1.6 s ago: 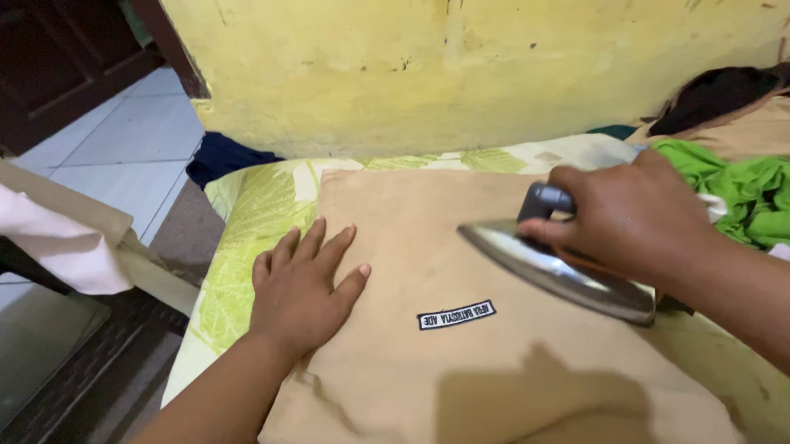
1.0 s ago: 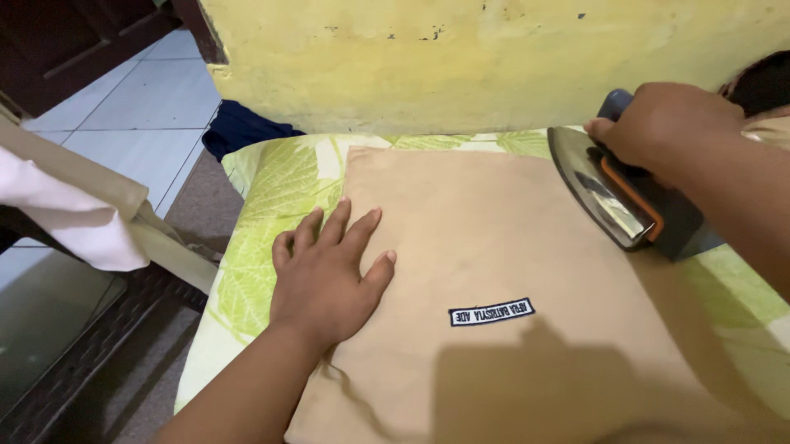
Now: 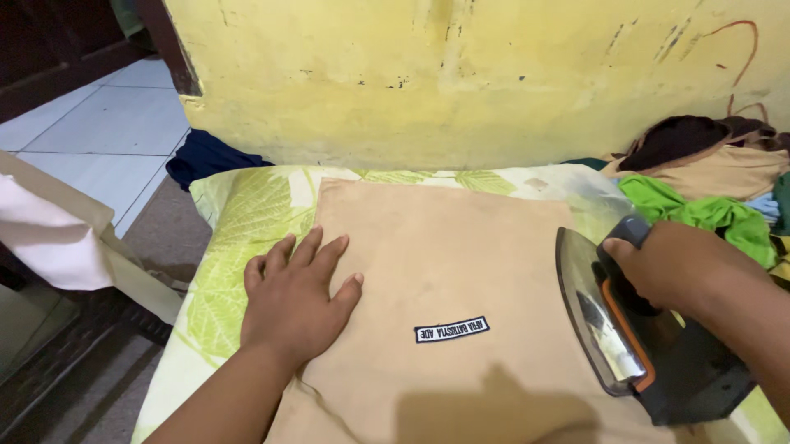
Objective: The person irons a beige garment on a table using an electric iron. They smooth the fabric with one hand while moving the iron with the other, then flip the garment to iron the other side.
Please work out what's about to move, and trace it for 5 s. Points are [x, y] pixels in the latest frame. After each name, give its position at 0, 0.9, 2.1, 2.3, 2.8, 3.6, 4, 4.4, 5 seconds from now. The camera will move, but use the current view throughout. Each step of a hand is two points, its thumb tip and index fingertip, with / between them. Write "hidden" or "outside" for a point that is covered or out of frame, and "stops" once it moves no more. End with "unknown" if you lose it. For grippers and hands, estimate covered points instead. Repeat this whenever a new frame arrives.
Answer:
grey and orange electric iron: [644, 323] [614, 257] [567, 254] [549, 226] [553, 255] [515, 243] [496, 207] [495, 230] [433, 263]
left hand: [355, 282]/[343, 234] [358, 280]/[345, 232] [360, 277]/[347, 231] [360, 276]/[346, 231] [357, 273]/[327, 228] [358, 269]/[327, 227] [356, 270]/[326, 227] [349, 267]/[316, 222] [279, 242]/[243, 196]
right hand: [610, 244]/[656, 277] [585, 191]/[629, 205] [529, 195]/[574, 197] [515, 175]/[559, 194] [510, 201]/[558, 211] [476, 198]/[513, 192] [456, 162]/[498, 163] [451, 192]/[488, 192] [393, 260]/[405, 238]

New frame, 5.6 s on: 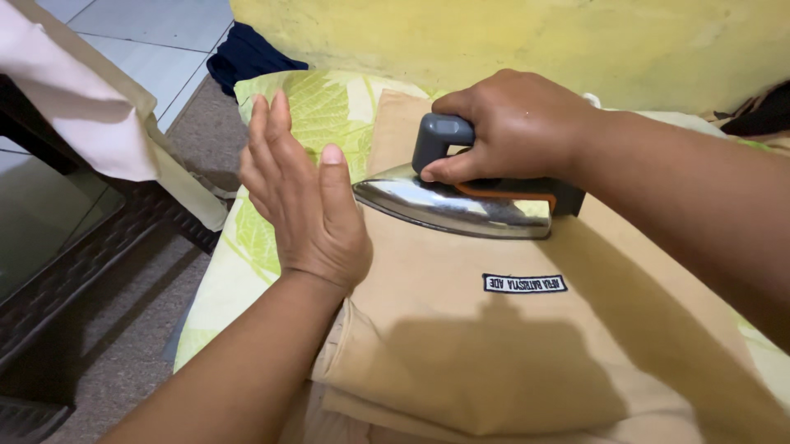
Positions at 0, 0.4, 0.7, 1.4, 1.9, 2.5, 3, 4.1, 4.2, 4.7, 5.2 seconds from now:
grey and orange electric iron: [472, 187] [464, 163] [458, 153] [458, 138] [474, 141] [539, 192] [649, 240] [525, 168] [522, 160] [557, 154] [712, 203]
left hand: [338, 157]/[279, 96] [394, 170]/[327, 107] [405, 209]/[359, 128] [405, 209]/[374, 152] [403, 206]/[373, 153] [389, 200]/[371, 158] [382, 198]/[363, 167] [373, 193]/[356, 180] [372, 193]/[357, 181] stops
right hand: [430, 179]/[440, 130] [423, 145]/[456, 105] [419, 130]/[454, 87] [418, 110]/[463, 73] [429, 104]/[478, 77] [490, 165]/[524, 142] [602, 204]/[650, 181] [483, 143]/[523, 112] [483, 133]/[524, 103] [515, 112]/[563, 107] [669, 146]/[732, 165]

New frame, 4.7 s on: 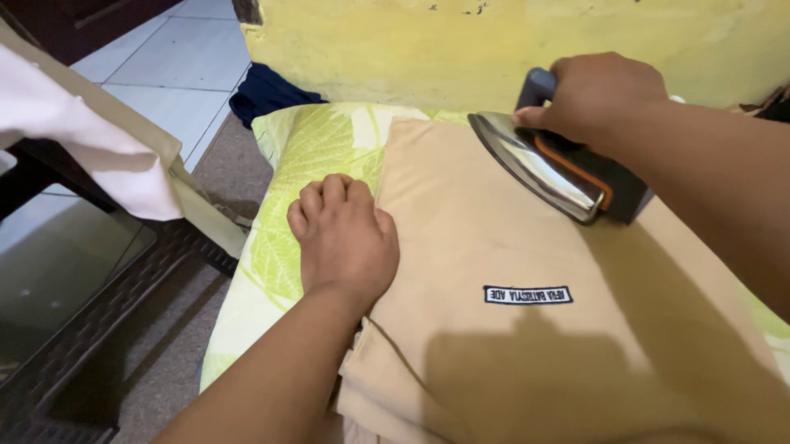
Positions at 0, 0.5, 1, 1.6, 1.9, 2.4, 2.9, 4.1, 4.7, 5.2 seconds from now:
grey and orange electric iron: [558, 160] [782, 193] outside outside outside outside outside stops
beige garment with name tag: [531, 291] [531, 291] [531, 291] [531, 291] [531, 291] [531, 291] [531, 291] [551, 304] [555, 293] [513, 298]
left hand: [379, 212]/[365, 199] [376, 215]/[362, 202] [386, 219]/[359, 206] [390, 224]/[357, 202] [390, 225]/[359, 204] [391, 226]/[361, 207] [392, 225]/[362, 203] [452, 301]/[400, 286] [415, 358]/[403, 336] [404, 388]/[390, 338]
right hand: [514, 123]/[562, 112] [679, 141]/[748, 154] [744, 163]/outside outside [782, 132]/outside [766, 128]/outside [761, 170]/outside [686, 215]/[719, 183] [492, 413]/[471, 367] [551, 157]/[552, 154]

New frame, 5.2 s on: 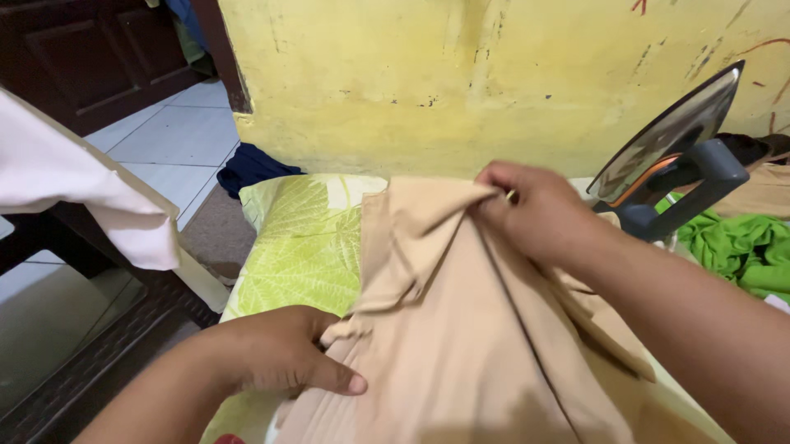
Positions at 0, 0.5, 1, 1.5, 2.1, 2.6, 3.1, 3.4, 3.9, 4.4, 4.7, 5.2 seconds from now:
beige garment with name tag: [457, 314] [517, 332] [518, 324] [504, 309] [532, 260] [512, 261] [486, 304] [479, 294] [495, 284] [492, 261] [502, 244] [523, 244]
left hand: [371, 389]/[362, 359] [359, 214]/[387, 235] [407, 198]/[385, 191] [366, 207]/[374, 191] [356, 148]/[356, 151] [354, 187]/[356, 194] [293, 227]/[369, 252] [351, 290]/[359, 291] [338, 321]/[355, 285] [266, 175]/[280, 152] [199, 104]/[226, 104] [256, 326]/[244, 248]
right hand: [477, 207]/[478, 205] [401, 261]/[404, 226] [435, 208]/[416, 217] [470, 189]/[455, 167] [407, 299]/[419, 260] [501, 173]/[478, 189] [428, 175]/[395, 199] [504, 145]/[476, 143] [607, 113]/[578, 107] [661, 99]/[621, 54] outside outside

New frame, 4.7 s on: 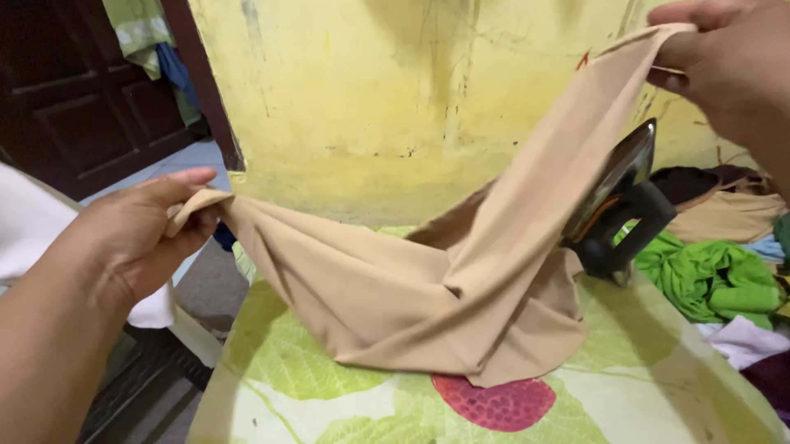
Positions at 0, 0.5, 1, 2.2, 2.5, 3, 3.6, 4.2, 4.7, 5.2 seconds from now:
beige garment with name tag: [463, 277] [484, 277] [504, 277] [407, 280] [393, 274] [406, 273] [430, 298] [450, 265] [456, 270] [456, 277]
left hand: [198, 171]/[221, 168] [249, 367]/[238, 293] [236, 308]/[224, 322] [301, 287]/[331, 295] [329, 281]/[360, 291] [387, 311]/[397, 321] [418, 281]/[413, 271] [443, 213]/[443, 219] [454, 205]/[453, 221] [464, 215]/[456, 233]
right hand: [653, 39]/[652, 21] [721, 11]/[722, 20] [677, 16]/[688, 11] [449, 272]/[438, 246] [424, 278]/[412, 287] [398, 302]/[405, 313] [466, 296]/[427, 258] [477, 203]/[469, 204] [464, 239]/[442, 202] [463, 233]/[454, 232]

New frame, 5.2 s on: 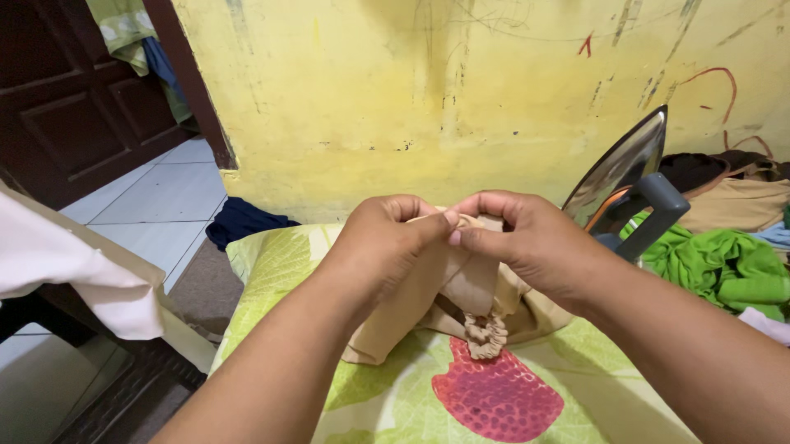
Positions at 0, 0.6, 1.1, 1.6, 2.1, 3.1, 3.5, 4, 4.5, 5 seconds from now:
beige garment with name tag: [451, 281] [446, 283] [443, 283] [442, 286] [444, 287] [489, 226] [555, 157] [514, 128] [462, 142] outside
left hand: [457, 214]/[449, 233] [461, 232]/[457, 241] [456, 220]/[442, 225] [451, 229]/[419, 226] [452, 234]/[416, 212] [426, 250]/[411, 222] [387, 273]/[385, 250] [274, 110]/[273, 99] [274, 21]/[298, 27] outside
right hand: [457, 233]/[448, 231] [471, 235]/[459, 196] [467, 226]/[455, 219] [471, 228]/[454, 219] [476, 227]/[456, 219] [556, 101]/[542, 112] outside outside outside outside

